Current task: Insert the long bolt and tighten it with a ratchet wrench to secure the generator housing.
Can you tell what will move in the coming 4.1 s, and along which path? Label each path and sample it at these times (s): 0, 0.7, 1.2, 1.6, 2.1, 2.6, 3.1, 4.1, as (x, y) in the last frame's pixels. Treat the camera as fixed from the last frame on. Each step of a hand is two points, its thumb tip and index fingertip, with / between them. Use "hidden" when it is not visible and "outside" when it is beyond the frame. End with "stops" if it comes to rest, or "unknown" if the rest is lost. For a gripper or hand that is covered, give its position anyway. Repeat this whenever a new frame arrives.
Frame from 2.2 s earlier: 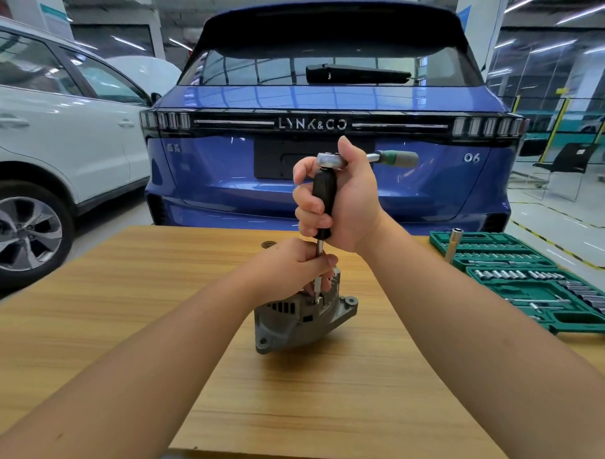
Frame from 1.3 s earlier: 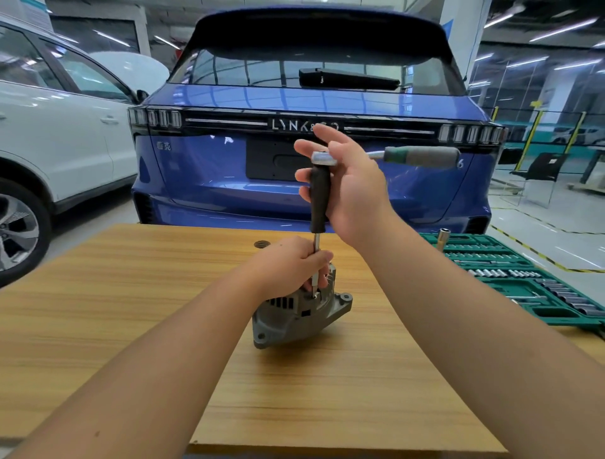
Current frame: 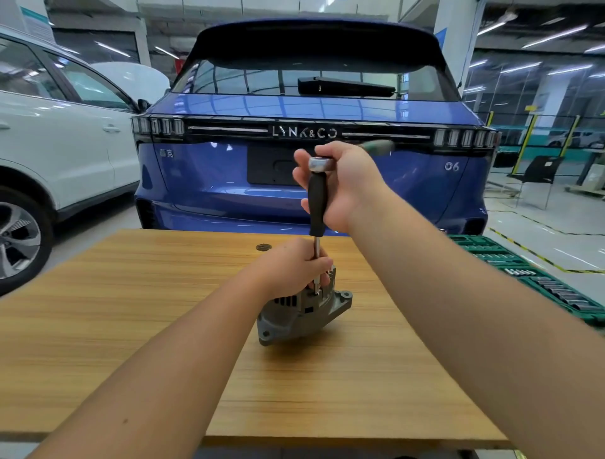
ratchet wrench with green-grey handle and black driver extension: (321, 166) (305, 169) (320, 170) (333, 178) (300, 171) (327, 172) (338, 179) (323, 170)
right hand: (313, 152)/(301, 153) (290, 165)/(277, 149) (299, 161)/(292, 168) (307, 156)/(295, 150) (285, 170)/(287, 142) (307, 161)/(298, 163) (315, 161)/(306, 159) (310, 157)/(300, 161)

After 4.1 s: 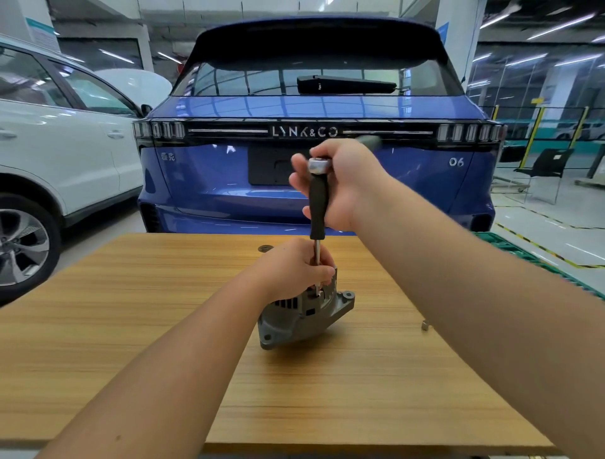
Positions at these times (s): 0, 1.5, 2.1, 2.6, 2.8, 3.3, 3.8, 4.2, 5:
ratchet wrench with green-grey handle and black driver extension: (320, 168) (328, 167) (303, 173) (299, 175) (296, 171) (330, 172) (302, 185) (294, 168) (330, 185)
right hand: (306, 155)/(296, 160) (323, 150)/(320, 154) (287, 180)/(295, 171) (287, 176)/(302, 180) (276, 164)/(295, 178) (314, 163)/(307, 168) (303, 176)/(290, 158) (290, 162)/(295, 168) (319, 171)/(305, 161)

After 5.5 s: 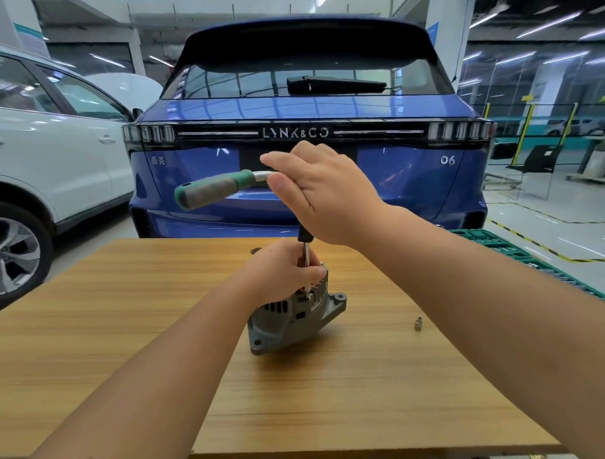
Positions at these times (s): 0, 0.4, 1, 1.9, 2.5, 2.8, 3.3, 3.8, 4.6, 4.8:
ratchet wrench with green-grey handle and black driver extension: (279, 177) (308, 176) (299, 182) (315, 175) (303, 185) (285, 185) (287, 171) (310, 174) (320, 173) (301, 175)
right hand: (273, 172)/(266, 154) (285, 168)/(278, 172) (305, 180)/(291, 175) (286, 164)/(283, 175) (292, 178)/(282, 178) (280, 182)/(287, 183) (262, 162)/(292, 188) (301, 159)/(298, 165) (305, 153)/(290, 159) (308, 170)/(289, 155)

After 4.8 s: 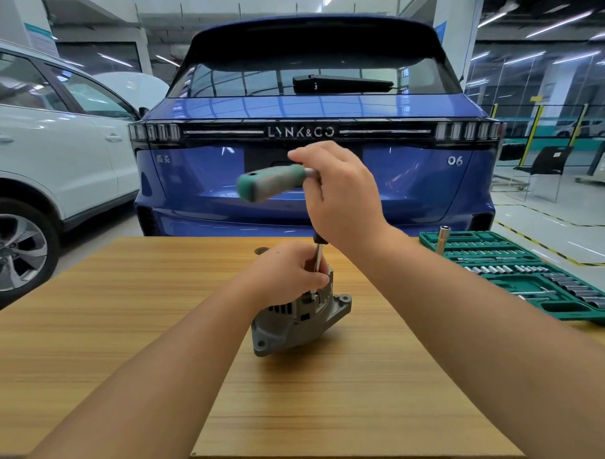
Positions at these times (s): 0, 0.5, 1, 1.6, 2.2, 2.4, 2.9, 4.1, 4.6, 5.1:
ratchet wrench with green-grey handle and black driver extension: (307, 174) (285, 170) (303, 176) (312, 176) (289, 172) (314, 176) (336, 180) (325, 178) (292, 182) (313, 177)
left hand: (328, 275)/(328, 275) (330, 263)/(327, 279) (330, 270)/(329, 279) (331, 272)/(330, 275) (331, 267)/(328, 280) (329, 273)/(329, 277) (328, 275)/(329, 274) stops
right hand: (314, 169)/(295, 154) (267, 169)/(272, 153) (284, 162)/(289, 181) (313, 170)/(301, 153) (276, 163)/(288, 179) (299, 173)/(309, 183) (316, 169)/(303, 163) (308, 158)/(295, 158) (280, 183)/(283, 156) (289, 167)/(287, 178)

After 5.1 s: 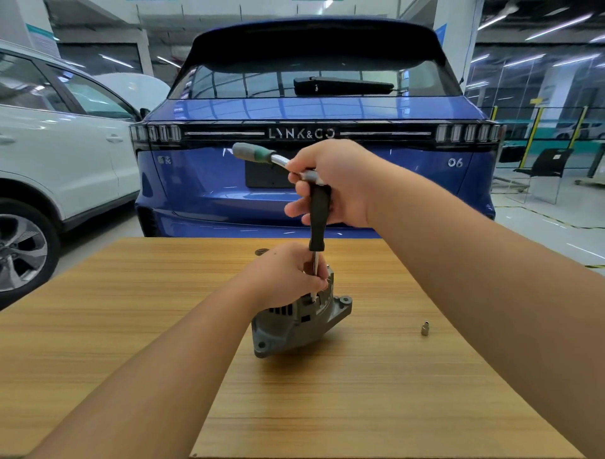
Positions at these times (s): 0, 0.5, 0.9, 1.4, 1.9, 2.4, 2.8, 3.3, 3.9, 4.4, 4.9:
ratchet wrench with green-grey handle and black driver extension: (314, 179) (297, 196) (292, 186) (288, 181) (314, 180) (303, 181) (285, 182) (309, 178) (292, 184) (291, 180) (327, 181)
right hand: (290, 169)/(289, 180) (293, 181)/(282, 173) (278, 192)/(286, 154) (269, 174)/(291, 192) (292, 170)/(287, 174) (304, 176)/(298, 174) (278, 182)/(277, 168) (292, 166)/(292, 180) (293, 184)/(286, 166) (286, 178)/(279, 166) (305, 165)/(299, 170)

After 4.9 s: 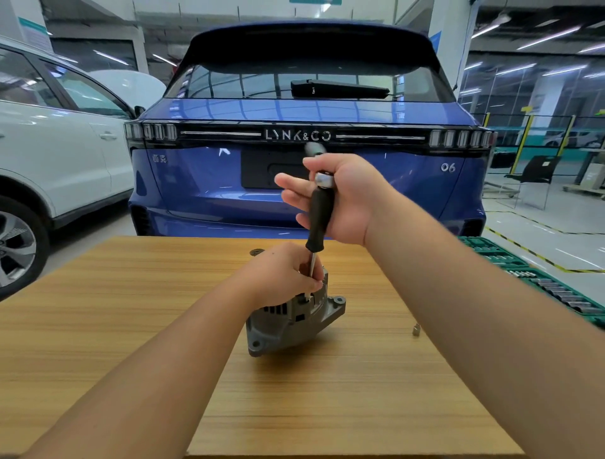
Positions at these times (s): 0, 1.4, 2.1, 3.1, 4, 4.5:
ratchet wrench with green-grey handle and black driver extension: (323, 183) (315, 181) (307, 183) (326, 179) (302, 180) (325, 181)
right hand: (302, 166)/(297, 171) (292, 170)/(283, 174) (292, 182)/(292, 162) (326, 159)/(316, 161) (286, 172)/(300, 196) (321, 162)/(309, 168)

